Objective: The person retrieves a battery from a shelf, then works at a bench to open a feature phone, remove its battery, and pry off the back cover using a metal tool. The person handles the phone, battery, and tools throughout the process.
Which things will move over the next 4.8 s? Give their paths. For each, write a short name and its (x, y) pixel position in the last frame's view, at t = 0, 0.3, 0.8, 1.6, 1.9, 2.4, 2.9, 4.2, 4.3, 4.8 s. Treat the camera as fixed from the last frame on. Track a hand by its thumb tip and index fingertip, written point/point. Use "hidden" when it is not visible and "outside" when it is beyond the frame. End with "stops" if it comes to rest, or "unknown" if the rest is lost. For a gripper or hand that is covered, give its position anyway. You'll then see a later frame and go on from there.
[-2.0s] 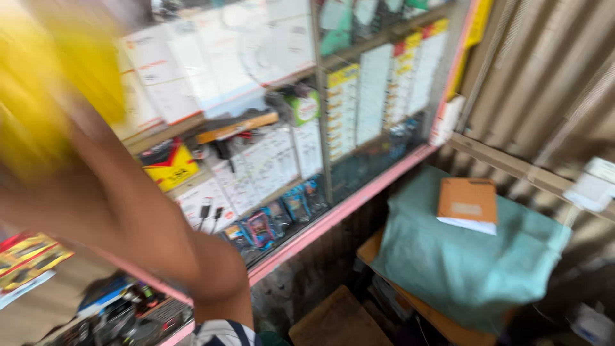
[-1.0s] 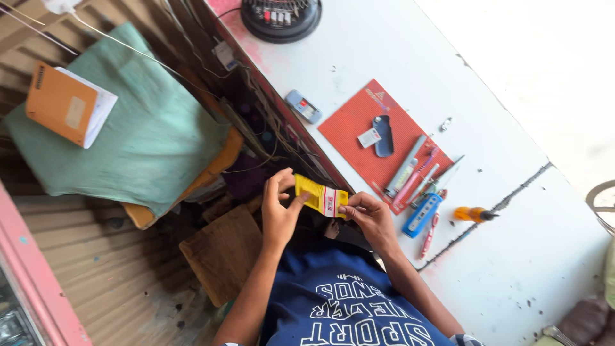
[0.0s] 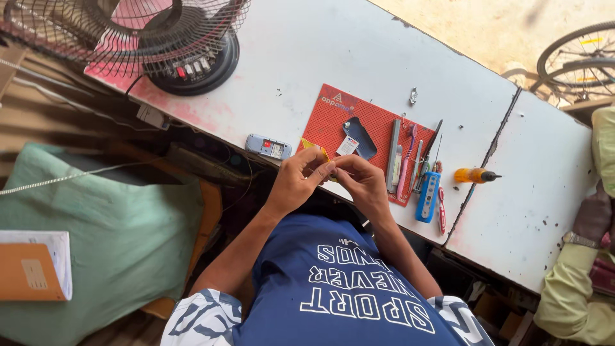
yellow battery packet: (318, 155) (326, 150) (317, 141) (350, 128) (376, 164) (321, 149) (302, 134) (244, 101) (243, 100) (239, 97)
white and yellow phone battery: hidden hidden hidden hidden hidden (353, 168) (337, 155) (342, 160) (340, 160) (340, 166)
left hand: (331, 162)/(326, 169) (332, 153)/(326, 162) (328, 157)/(320, 160) (354, 165)/(348, 161) (348, 176)/(331, 159) (301, 123)/(307, 118) (294, 140)/(308, 126) (263, 108)/(244, 90) (261, 106)/(241, 88) (247, 97)/(235, 81)
right hand: (333, 170)/(330, 165) (333, 166)/(333, 166) (331, 158)/(335, 144) (349, 157)/(353, 144) (381, 175)/(367, 158) (337, 166)/(331, 159) (327, 153)/(316, 148) (330, 156)/(319, 152) stops

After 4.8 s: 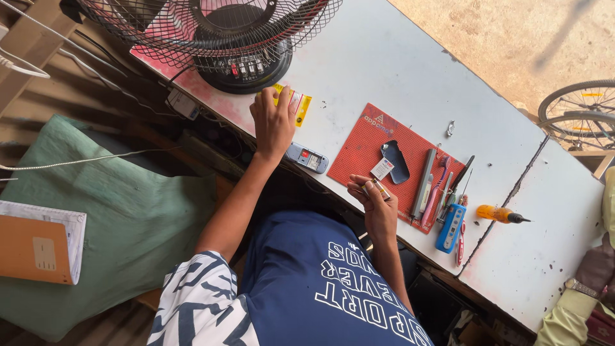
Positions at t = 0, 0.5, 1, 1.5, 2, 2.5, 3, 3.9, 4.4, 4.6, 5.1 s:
grey feature phone: (307, 158) (312, 152) (335, 160) (364, 163) (366, 166) stops
white and yellow phone battery: (381, 189) (374, 179) (393, 190) (384, 185) (375, 195) (376, 196) (377, 192) stops
left hand: (295, 104)/(289, 87) (301, 165)/(308, 140) (331, 137)/(337, 136) (351, 157)/(358, 134) (371, 185)/(378, 176) (372, 189)/(381, 178) (372, 184)/(381, 174) stops
right hand: (371, 181)/(358, 175) (367, 182)/(375, 178) (383, 191)/(390, 185) (384, 193)/(392, 185) (385, 193)/(383, 182) (384, 193)/(379, 183) (385, 189)/(381, 180) (385, 188)/(382, 180) (385, 186)/(382, 177) stops

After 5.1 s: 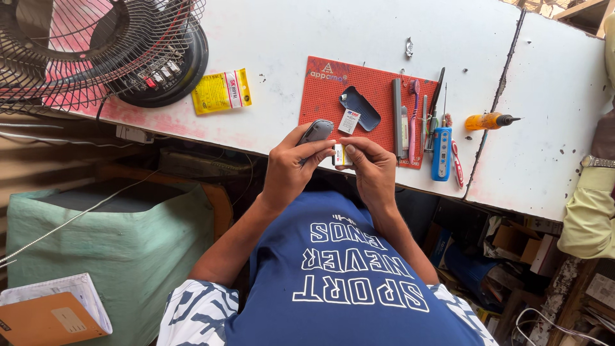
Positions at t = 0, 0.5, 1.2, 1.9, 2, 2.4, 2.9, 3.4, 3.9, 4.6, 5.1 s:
grey feature phone: (314, 137) (314, 136) (313, 137) (290, 115) (289, 118) (314, 132) (317, 131) (315, 145) (308, 146) (304, 139) (312, 133)
white and yellow phone battery: (342, 155) (342, 152) (345, 147) (351, 156) (353, 154) (340, 143) (319, 149) (319, 157) (311, 155) (308, 149) (316, 143)
small white paper scrap: (344, 97) (344, 97) (344, 97) (344, 97) (344, 97) (344, 97) (344, 97) (344, 97) (347, 98) (334, 145) (331, 160)
left hand: (332, 152)/(333, 138) (332, 146)/(334, 134) (332, 148)/(334, 135) (309, 130)/(308, 125) (304, 126)/(310, 120) (301, 151)/(297, 93) (309, 138)/(300, 98) (322, 176)/(301, 113) (311, 175)/(290, 112) (309, 169)/(288, 107) (317, 164)/(296, 101)
right hand: (349, 145)/(343, 136) (352, 142)/(344, 133) (355, 144)/(351, 135) (358, 143)/(351, 136) (361, 143)/(353, 136) (338, 149)/(344, 144) (322, 167)/(316, 153) (321, 169)/(324, 150) (352, 107)/(353, 98) (338, 146)/(343, 140) (335, 165)/(333, 159)

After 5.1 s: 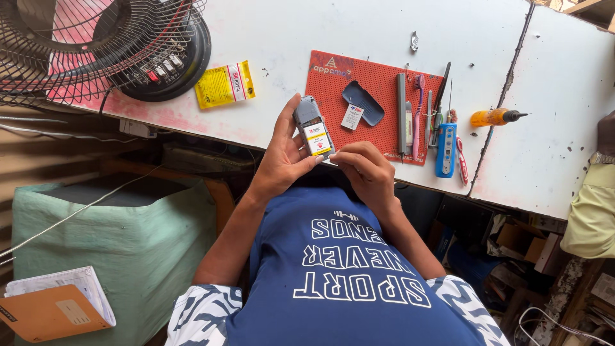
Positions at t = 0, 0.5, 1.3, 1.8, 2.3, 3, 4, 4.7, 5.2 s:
grey feature phone: (314, 128) (316, 132) (316, 133) (315, 134) (317, 135) (319, 136) (326, 135) (320, 132) (312, 130)
left hand: (318, 159)/(298, 95) (322, 163)/(304, 101) (321, 165)/(313, 110) (324, 160)/(313, 108) (325, 161)/(314, 110) (325, 161)/(318, 111) (327, 158)/(309, 102) (323, 156)/(302, 96) (318, 153)/(294, 96)
right hand: (337, 160)/(335, 154) (337, 160)/(335, 153) (335, 159)/(335, 153) (339, 157)/(338, 151) (337, 161)/(337, 154) (338, 158)/(336, 134) (337, 157)/(336, 142) (337, 155)/(336, 147) (350, 151)/(354, 145)

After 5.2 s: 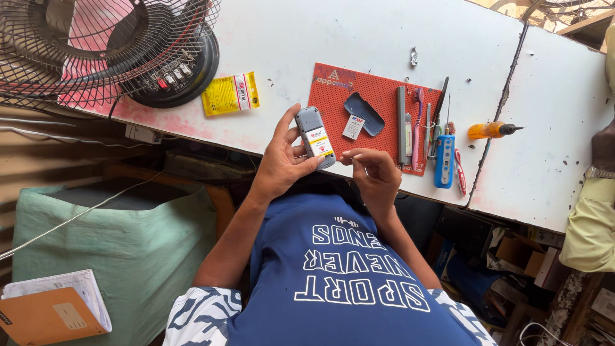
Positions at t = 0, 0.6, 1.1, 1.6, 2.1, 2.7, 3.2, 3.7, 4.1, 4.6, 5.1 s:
grey feature phone: (315, 137) (318, 136) (321, 133) (322, 136) (325, 137) (330, 145) (330, 145) (330, 144) (329, 142) (327, 142) (333, 123)
white and yellow phone battery: (319, 143) (323, 141) (326, 140) (328, 142) (328, 146) (332, 153) (331, 154) (332, 150) (330, 149) (328, 150) hidden
left hand: (320, 159)/(298, 105) (325, 157)/(301, 102) (329, 156)/(303, 99) (331, 156)/(305, 101) (328, 161)/(309, 103) (331, 166)/(319, 111) (330, 165)/(321, 113) (331, 161)/(319, 113) (330, 158)/(318, 110) (326, 162)/(321, 110) (335, 149)/(328, 104)
right hand: (351, 158)/(355, 152) (356, 159)/(354, 151) (342, 161)/(350, 157) (341, 162)/(348, 161) (340, 159)/(336, 139) (344, 164)/(340, 151) (342, 162)/(339, 151) (336, 159)/(336, 147) (335, 156)/(333, 144) (335, 158)/(333, 146) (335, 150)/(339, 129)

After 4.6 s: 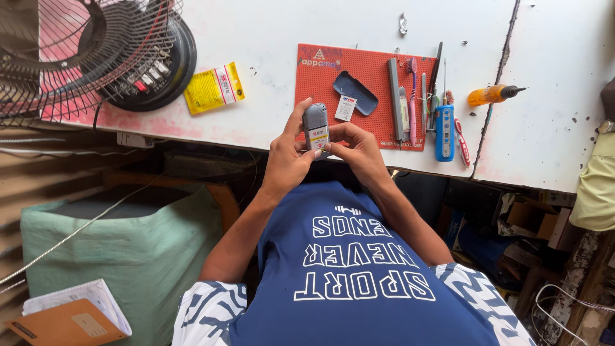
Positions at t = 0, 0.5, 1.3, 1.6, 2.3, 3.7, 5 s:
grey feature phone: (317, 131) (320, 110) (316, 91) (307, 86) (301, 90) stops
left hand: (318, 152)/(305, 98) (326, 137)/(311, 91) (323, 120)/(303, 68) (315, 111)/(292, 62) (307, 115)/(285, 66) stops
right hand: (327, 146)/(324, 133) (326, 138)/(327, 115) (325, 99)/(319, 83) (314, 86)/(309, 73) (308, 95)/(302, 84) (310, 98)/(305, 88) (310, 98)/(304, 83)

